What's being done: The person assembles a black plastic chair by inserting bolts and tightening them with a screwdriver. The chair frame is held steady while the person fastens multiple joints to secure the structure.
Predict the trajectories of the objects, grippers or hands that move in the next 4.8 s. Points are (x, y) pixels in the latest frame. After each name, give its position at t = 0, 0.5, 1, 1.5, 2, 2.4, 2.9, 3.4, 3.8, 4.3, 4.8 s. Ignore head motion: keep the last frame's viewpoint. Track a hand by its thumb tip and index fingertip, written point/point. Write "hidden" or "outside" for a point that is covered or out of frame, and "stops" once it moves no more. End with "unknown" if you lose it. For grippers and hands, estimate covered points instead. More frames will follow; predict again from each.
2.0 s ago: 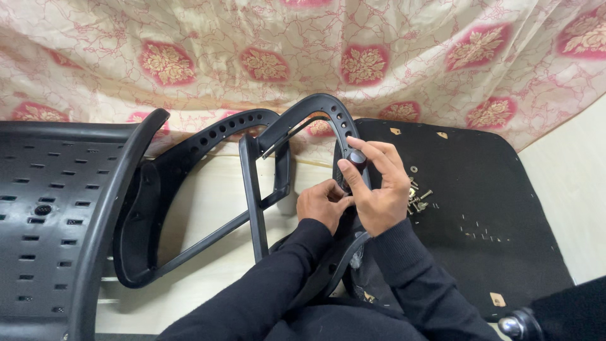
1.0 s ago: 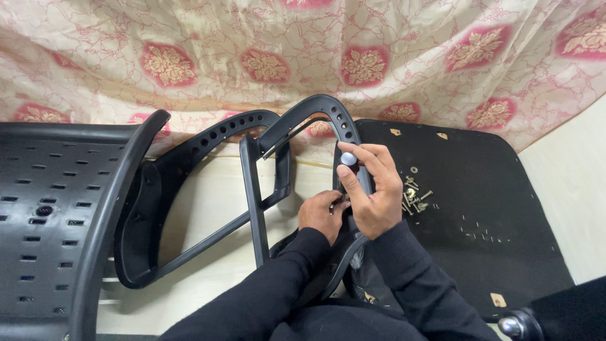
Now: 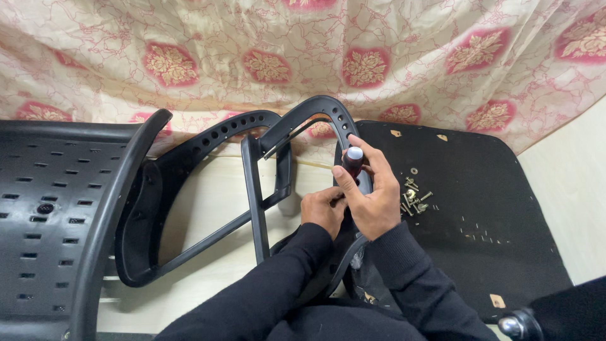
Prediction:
screwdriver with dark red handle and silver cap: (352, 164) (356, 165) (355, 167) (352, 162) (362, 173) (353, 162) (358, 168) (353, 162) (352, 167) (350, 160) (357, 165)

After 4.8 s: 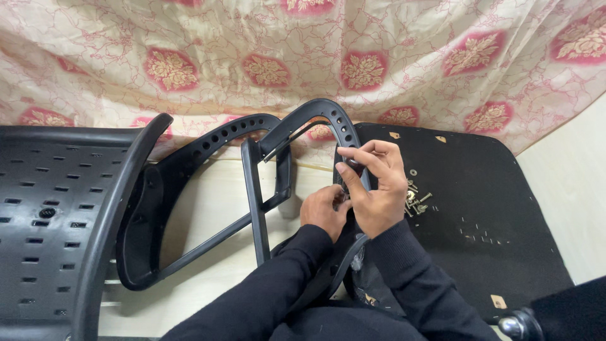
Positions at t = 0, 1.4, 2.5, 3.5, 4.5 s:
screwdriver with dark red handle and silver cap: (353, 168) (332, 181) (341, 172) (339, 166) (345, 173)
left hand: (350, 202)/(343, 199) (339, 207)/(336, 207) (345, 211)/(336, 205) (344, 211)/(329, 226) (346, 213)/(329, 223)
right hand: (338, 169)/(344, 152) (315, 181)/(333, 165) (324, 172)/(339, 163) (338, 161)/(341, 148) (336, 163)/(347, 161)

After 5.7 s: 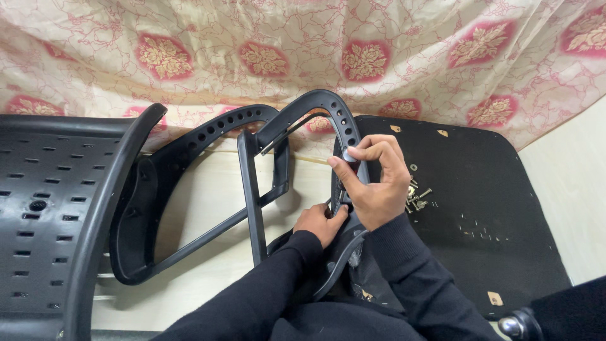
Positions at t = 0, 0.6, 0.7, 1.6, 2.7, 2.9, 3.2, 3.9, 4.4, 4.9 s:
left hand: (347, 209)/(330, 219) (346, 209)/(328, 224) (347, 209)/(329, 225) (345, 207)/(329, 229) stops
right hand: (334, 161)/(354, 159) (343, 157)/(355, 153) (346, 154)/(353, 150) (357, 149)/(361, 138) (353, 148)/(361, 147) (357, 147)/(358, 141) (344, 153)/(353, 145) (345, 154)/(343, 144) (345, 154)/(358, 149) (336, 161)/(347, 150)

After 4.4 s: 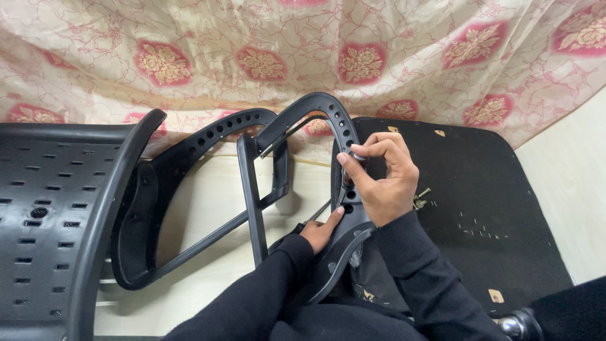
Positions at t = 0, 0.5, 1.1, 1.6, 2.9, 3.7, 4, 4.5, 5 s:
left hand: (340, 209)/(332, 236) (339, 209)/(331, 236) (346, 210)/(334, 203) (351, 199)/(344, 193) (347, 194)/(342, 190) (352, 200)/(341, 197) (347, 200)/(344, 195) (344, 203)/(339, 198) (341, 204)/(340, 199)
right hand: (343, 158)/(356, 153) (335, 164)/(346, 153) (352, 156)/(349, 144) (339, 161)/(346, 136) (342, 164)/(347, 135) (344, 160)/(349, 144) (343, 158)/(348, 133) (339, 161)/(336, 149) (329, 167)/(333, 153)

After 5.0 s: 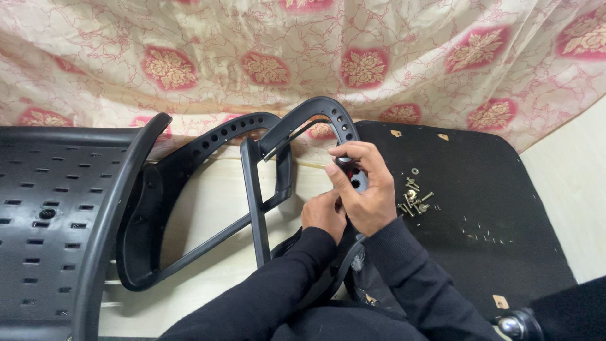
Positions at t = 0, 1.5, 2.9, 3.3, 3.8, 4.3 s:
left hand: (343, 206)/(342, 201) (347, 222)/(326, 226) (347, 219)/(324, 207) stops
right hand: (330, 168)/(334, 154) (347, 155)/(351, 147) (354, 157)/(356, 144) (350, 158)/(357, 149) (354, 156)/(358, 147) (344, 159)/(352, 151)

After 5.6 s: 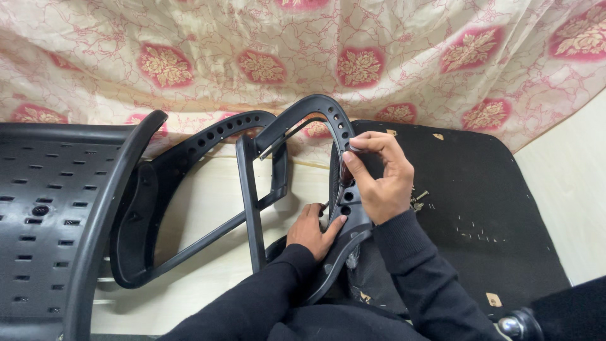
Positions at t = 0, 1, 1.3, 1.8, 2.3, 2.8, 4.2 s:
right hand: (346, 155)/(355, 146) (333, 163)/(342, 148) (341, 157)/(342, 147) (340, 159)/(353, 149) (348, 155)/(348, 147) (348, 153)/(355, 147) (335, 159)/(351, 153)

